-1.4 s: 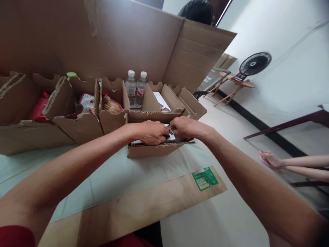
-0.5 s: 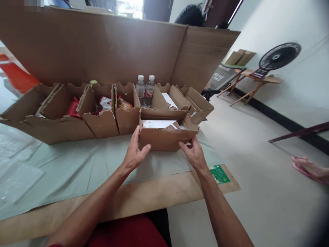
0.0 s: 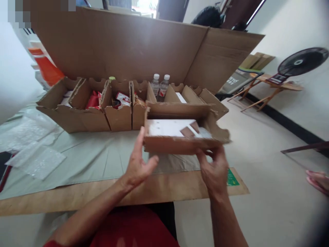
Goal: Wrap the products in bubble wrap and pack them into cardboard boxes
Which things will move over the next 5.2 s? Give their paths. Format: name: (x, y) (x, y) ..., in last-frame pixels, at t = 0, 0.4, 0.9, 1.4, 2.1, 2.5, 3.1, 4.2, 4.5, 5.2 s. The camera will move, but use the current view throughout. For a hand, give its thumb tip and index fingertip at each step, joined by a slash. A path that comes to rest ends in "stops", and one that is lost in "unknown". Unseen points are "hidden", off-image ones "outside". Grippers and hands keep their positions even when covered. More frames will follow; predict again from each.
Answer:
cardboard box holding a white carton: (182, 130) (162, 143) (179, 137) (181, 130) (168, 112) (155, 98) stops
cardboard box holding a red and yellow snack bag: (141, 103) (141, 103) (141, 103) (141, 103) (141, 103) (141, 103) (142, 104) (155, 131) (159, 132) (154, 128)
left hand: (151, 158)/(139, 130) (139, 156)/(129, 137) (160, 154)/(152, 137) (172, 163)/(164, 139) (149, 142)/(148, 134) (152, 147)/(151, 135) (149, 147)/(146, 136) (135, 159)/(128, 143) (126, 164)/(123, 147) (132, 164)/(125, 145)
right hand: (192, 149)/(199, 143) (176, 162)/(180, 157) (193, 153)/(196, 146) (183, 155)/(184, 153) (163, 142)/(162, 141) (159, 136)/(159, 130) (145, 114)/(143, 111) (168, 149)/(173, 142) (167, 153)/(172, 147) (161, 152)/(166, 146)

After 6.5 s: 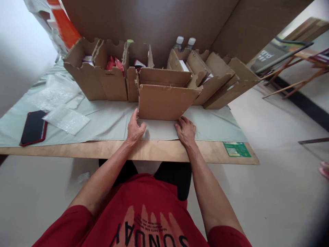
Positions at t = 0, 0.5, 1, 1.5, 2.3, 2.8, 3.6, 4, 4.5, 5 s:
cardboard box holding a red and yellow snack bag: (166, 95) (176, 88) stops
small bubble wrap sheet: (67, 119) (67, 119) (67, 119) (67, 119) (67, 119) (75, 117) (147, 127) (144, 126) (143, 126) (137, 133)
left hand: (143, 123)/(138, 107) (144, 122)/(139, 107) (144, 122)/(139, 108) (146, 111)/(137, 94) (127, 119)/(126, 108) (86, 121)/(89, 122) (138, 128)/(141, 124) (126, 122)/(120, 118) (126, 118)/(121, 120) (127, 119)/(126, 106)
right hand: (176, 123)/(177, 118) (177, 125)/(177, 118) (178, 125)/(177, 118) (182, 116)/(185, 108) unknown

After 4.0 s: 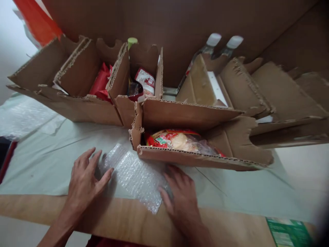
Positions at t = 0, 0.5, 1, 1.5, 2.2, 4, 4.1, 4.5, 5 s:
small bubble wrap sheet: (135, 175) (132, 181) (123, 191) (117, 179) (113, 182) hidden hidden hidden (155, 131)
left hand: (109, 168)/(104, 157) (106, 168)/(102, 165) (110, 164)/(111, 144) (100, 204)/(104, 182) (99, 201)/(105, 184) (136, 158)/(145, 143) (136, 156)/(150, 155) (136, 155)/(150, 156) (122, 159)/(99, 130)
right hand: (166, 184)/(165, 177) (162, 199)/(160, 182) (132, 243)/(127, 221) (136, 223)/(130, 196) (126, 193)/(119, 189) unknown

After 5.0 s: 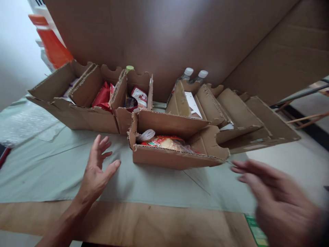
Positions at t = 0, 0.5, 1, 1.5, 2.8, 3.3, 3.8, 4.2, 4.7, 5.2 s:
cardboard box holding a red and yellow snack bag: (175, 141) (163, 159) (216, 185) (197, 189) (161, 159) (166, 159) (168, 134) (165, 106) stops
small bubble wrap sheet: (147, 136) (137, 152) (165, 167) (153, 178) (147, 182) (151, 179) (154, 152) (156, 123) hidden hidden
left hand: (119, 159)/(100, 135) (130, 193)/(123, 162) (170, 224)/(150, 166) outside/(135, 199) outside/(157, 209) (146, 199)/(132, 168) (155, 166)/(147, 145) (153, 149)/(150, 142) (152, 147)/(153, 138) (107, 176)/(112, 172)
right hand: (243, 170)/(245, 155) (182, 187)/(186, 168) (236, 219)/(227, 192) (240, 209)/(225, 175) (188, 153)/(179, 132) unknown

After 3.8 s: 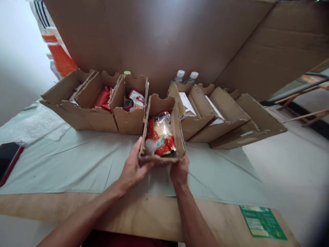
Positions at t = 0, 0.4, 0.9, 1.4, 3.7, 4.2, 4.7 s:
cardboard box holding a red and yellow snack bag: (162, 130) (159, 98) stops
small bubble wrap sheet: (150, 147) (152, 121) hidden hidden hidden hidden hidden
large bubble wrap sheet: (39, 128) (39, 128) (39, 128) (39, 128) (44, 116) (38, 122) (42, 135)
left hand: (151, 159)/(145, 141) (149, 144)/(147, 138) (149, 143)/(150, 135) (109, 169)/(113, 165) (46, 130)/(50, 128) (38, 135)/(44, 133) (44, 147)/(50, 146)

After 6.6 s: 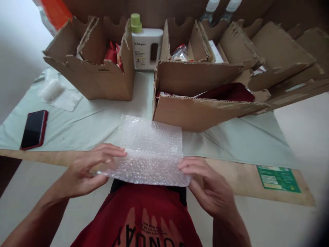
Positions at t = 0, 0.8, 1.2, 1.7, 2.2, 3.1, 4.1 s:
large bubble wrap sheet: (150, 152) (153, 157) (151, 157) (151, 157) (151, 152) (136, 139) (133, 136)
left hand: (108, 167)/(115, 172) (142, 156)/(146, 142) (140, 167)/(145, 147) (125, 162)/(129, 156) (126, 150)/(125, 144) (129, 119)/(132, 108) (124, 150)/(126, 144)
right hand: (190, 175)/(181, 172) (173, 160)/(171, 150) (183, 186)/(169, 173) (181, 170)/(177, 168) (175, 149)/(178, 142) (147, 160)/(141, 150) (150, 161)/(147, 143)

